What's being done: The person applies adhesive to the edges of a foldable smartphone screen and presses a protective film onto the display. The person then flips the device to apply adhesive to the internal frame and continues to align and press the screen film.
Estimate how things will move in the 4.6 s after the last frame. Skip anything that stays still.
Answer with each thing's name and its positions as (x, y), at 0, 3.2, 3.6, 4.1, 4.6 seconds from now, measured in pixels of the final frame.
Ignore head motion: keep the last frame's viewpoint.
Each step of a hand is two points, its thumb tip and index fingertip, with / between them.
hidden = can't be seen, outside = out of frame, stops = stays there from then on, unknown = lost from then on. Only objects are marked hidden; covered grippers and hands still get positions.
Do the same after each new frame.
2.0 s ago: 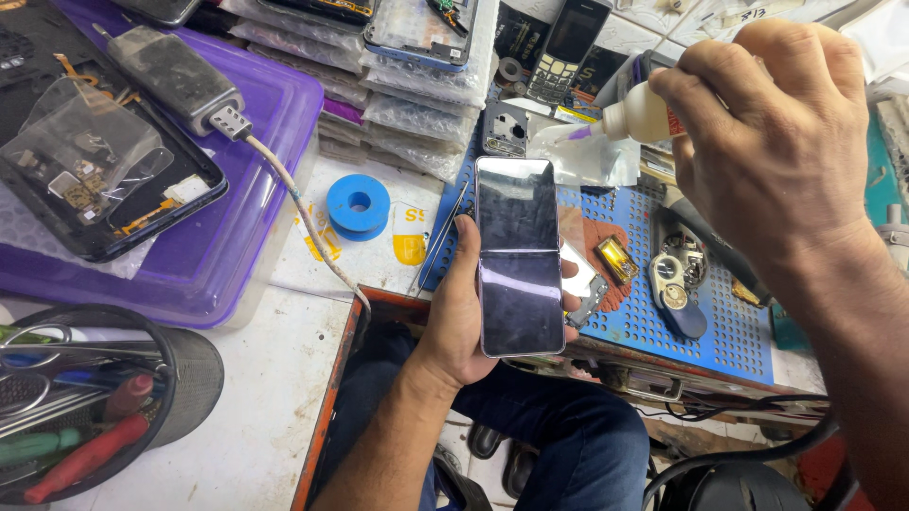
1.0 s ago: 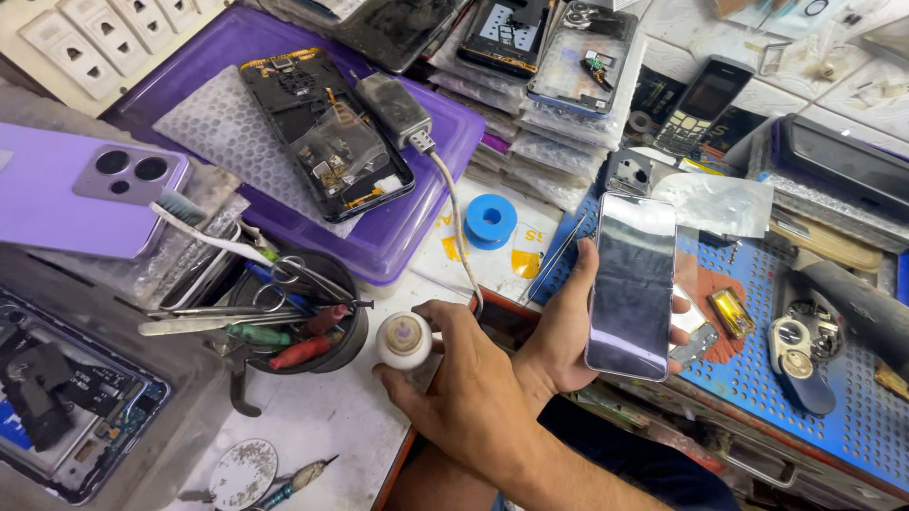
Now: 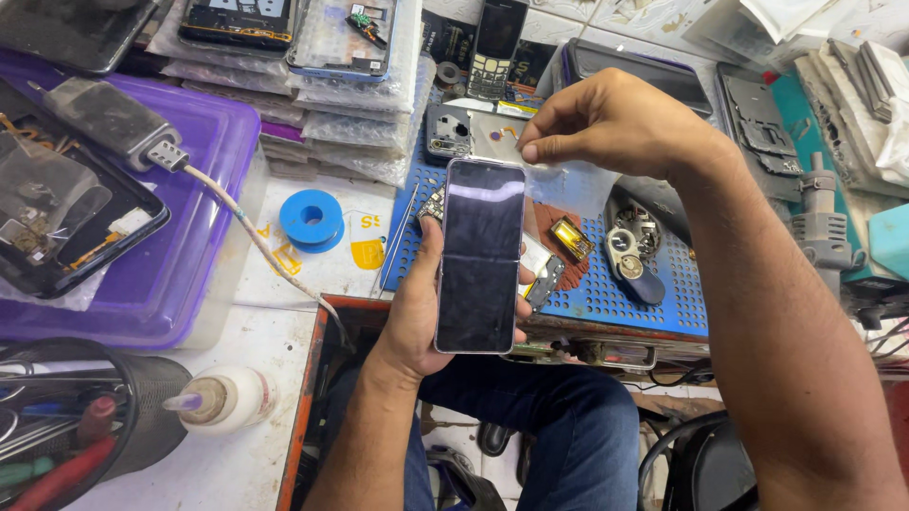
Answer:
foldable smartphone: (480, 257) (399, 245) (403, 268) (440, 299) (443, 257)
clear plastic film: (575, 182) (452, 164) stops
flat grey plastic-wrapped packet: hidden (831, 247) (233, 71) outside outside
left hand: (420, 221)/(511, 240) (331, 221)/(431, 231) (340, 221)/(432, 235) (391, 218)/(464, 208) (379, 223)/(475, 239)
right hand: (532, 158)/(526, 152) (784, 234)/(774, 196) (324, 104)/(311, 89) outside unknown

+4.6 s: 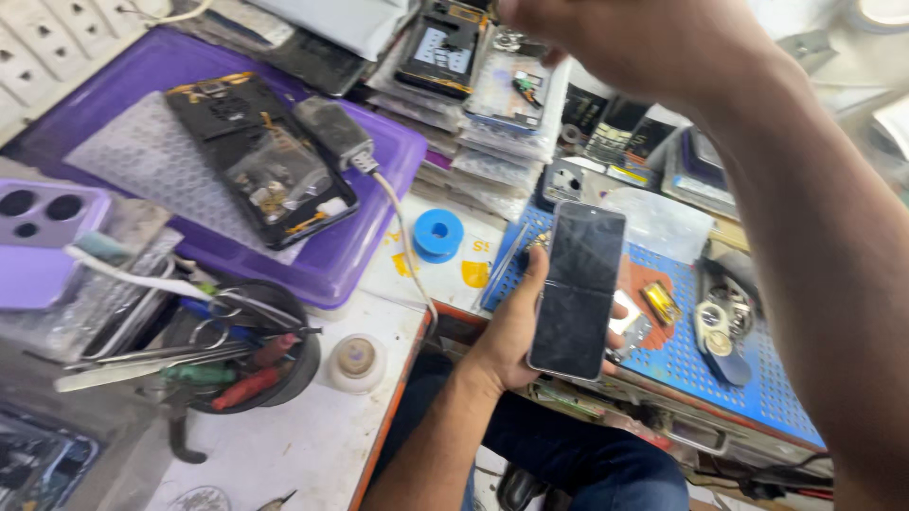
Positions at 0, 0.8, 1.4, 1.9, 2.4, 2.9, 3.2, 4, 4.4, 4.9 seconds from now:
foldable smartphone: (577, 290) (612, 305) stops
clear plastic film: (662, 224) (727, 261) (724, 263) (732, 267) (727, 265) (736, 269) stops
left hand: (528, 250)/(608, 280) (575, 262)/(648, 283) (577, 264)/(644, 298) (575, 262)/(642, 298) (573, 263)/(642, 297) (574, 265)/(642, 300) (572, 265)/(643, 296) (571, 263)/(644, 285) (570, 262)/(642, 288) (571, 263)/(639, 293)

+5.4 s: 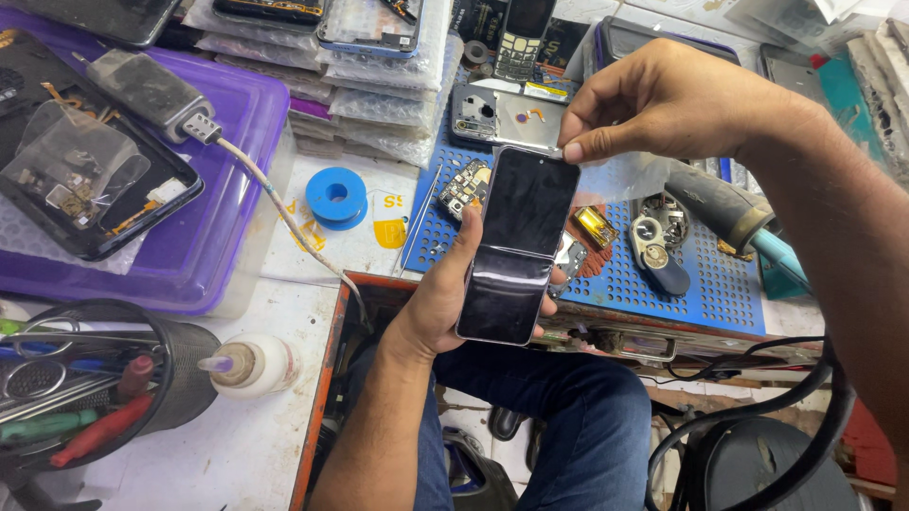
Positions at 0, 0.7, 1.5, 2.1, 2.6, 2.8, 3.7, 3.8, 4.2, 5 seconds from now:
foldable smartphone: (517, 246) (518, 245) (517, 243) (517, 243) (521, 244) (532, 230) (532, 230) (532, 231) (529, 231) (521, 226)
clear plastic film: (623, 173) (631, 175) (631, 171) (628, 176) (630, 176) (627, 164) (614, 129) (620, 131) (630, 133) (605, 136)
left hand: (465, 208)/(549, 229) (464, 209)/(550, 229) (460, 209)/(550, 232) (460, 209)/(549, 231) (469, 215)/(552, 235) (486, 226)/(555, 226) (560, 275)/(526, 186) (559, 276)/(527, 186) (557, 276)/(524, 189) (551, 269)/(516, 185)
right hand: (574, 159)/(568, 152) (576, 149)/(571, 147) (571, 138)/(566, 137) (564, 149)/(561, 150) (587, 162)/(575, 147) (603, 153)/(592, 140) (637, 167)/(628, 167) (635, 170)/(628, 172) (632, 177)/(626, 176) (632, 134)/(685, 66)

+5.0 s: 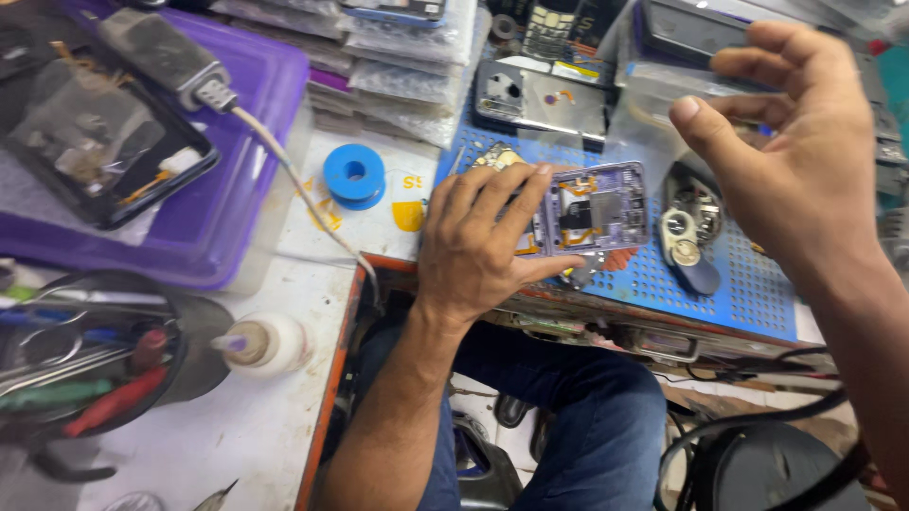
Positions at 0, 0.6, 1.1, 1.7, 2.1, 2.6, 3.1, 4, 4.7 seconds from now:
white squeeze bottle with purple nozzle: (266, 343) (263, 352) (786, 155) (724, 150) (724, 148) (720, 150) (714, 144) (716, 141) (279, 387)
clear plastic film: (646, 121) (651, 121) (627, 135) (611, 141) (614, 139) (611, 140) (615, 141) (615, 144) (627, 147)
left hand: (576, 260)/(546, 170) (570, 258)/(545, 167) (556, 262)/(548, 168) (556, 266)/(540, 160) stops
right hand: (677, 120)/(743, 46) (267, 402)/(276, 308) (780, 199)/(789, 142) (733, 184)/(709, 158) (711, 181)/(695, 150) (705, 170)/(684, 146) (701, 182)/(685, 163) (698, 184)/(685, 155) (281, 440)/(290, 338)

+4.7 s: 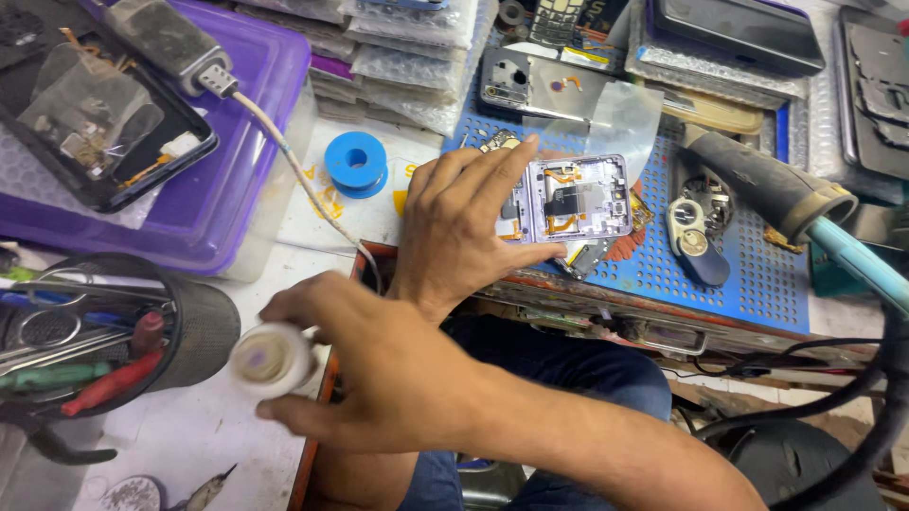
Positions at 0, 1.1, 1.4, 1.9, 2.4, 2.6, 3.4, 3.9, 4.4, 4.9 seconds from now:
foldable smartphone: (534, 200) (553, 154) (550, 176) (542, 178) (542, 174) (542, 174) (545, 180) (544, 180) (543, 177) (533, 174)
white squeeze bottle with purple nozzle: (274, 361) (237, 366) stops
clear plastic film: (623, 125) (693, 43) (695, 73) (689, 85) (674, 108) (672, 112) (681, 95) (683, 90) (680, 83) (665, 80)
left hand: (555, 254)/(531, 139) (529, 205)/(547, 147) (506, 179)/(556, 149) (484, 166)/(552, 149) (481, 165)/(555, 160) (485, 166)/(553, 159) (486, 168)/(556, 156) (485, 169)/(551, 154) (481, 164)/(556, 159) (471, 149)/(552, 164)
right hand: (276, 413)/(286, 313) (788, 100)/(882, 19) (660, 89)/(667, 40) (640, 100)/(639, 83) (627, 89)/(636, 82) (625, 93)/(633, 84) (626, 107)/(630, 90) (620, 96)/(626, 80) (617, 97)/(625, 79) (600, 88)/(602, 68)

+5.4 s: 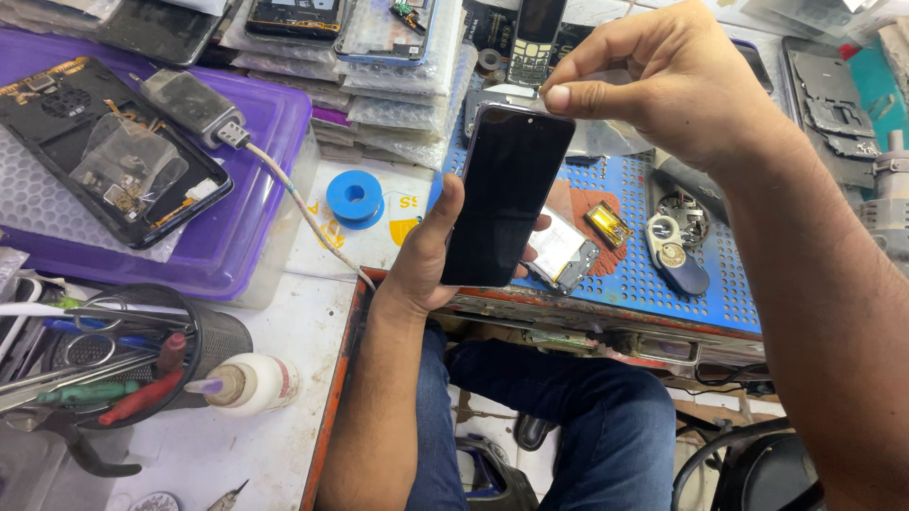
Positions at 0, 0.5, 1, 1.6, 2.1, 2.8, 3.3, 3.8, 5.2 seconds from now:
foldable smartphone: (506, 196) (507, 198) (507, 199) (503, 195) (512, 206) (514, 209) (515, 210) (486, 197) (463, 198)
white squeeze bottle with purple nozzle: (251, 382) (251, 382) (251, 382) (251, 382) (251, 382) (251, 382) (251, 382) (251, 382) (550, 34)
clear plastic film: (608, 121) (606, 107) (604, 80) (612, 60) (610, 67) (615, 74) (617, 77) (538, 55) (470, 60)
left hand: (444, 179)/(525, 183) (448, 181)/(526, 186) (444, 181)/(525, 186) (441, 179)/(523, 186) (455, 188)/(530, 188) (457, 191)/(533, 188) (461, 191)/(534, 191) (420, 177)/(513, 186) (400, 167)/(491, 179)
right hand: (550, 104)/(548, 95) (550, 121)/(551, 104) (563, 114)/(565, 25) (561, 104)/(579, 26) (562, 124)/(566, 48) (575, 135)/(572, 117) (575, 141)/(581, 121) (561, 24)/outside (589, 48)/(557, 11)

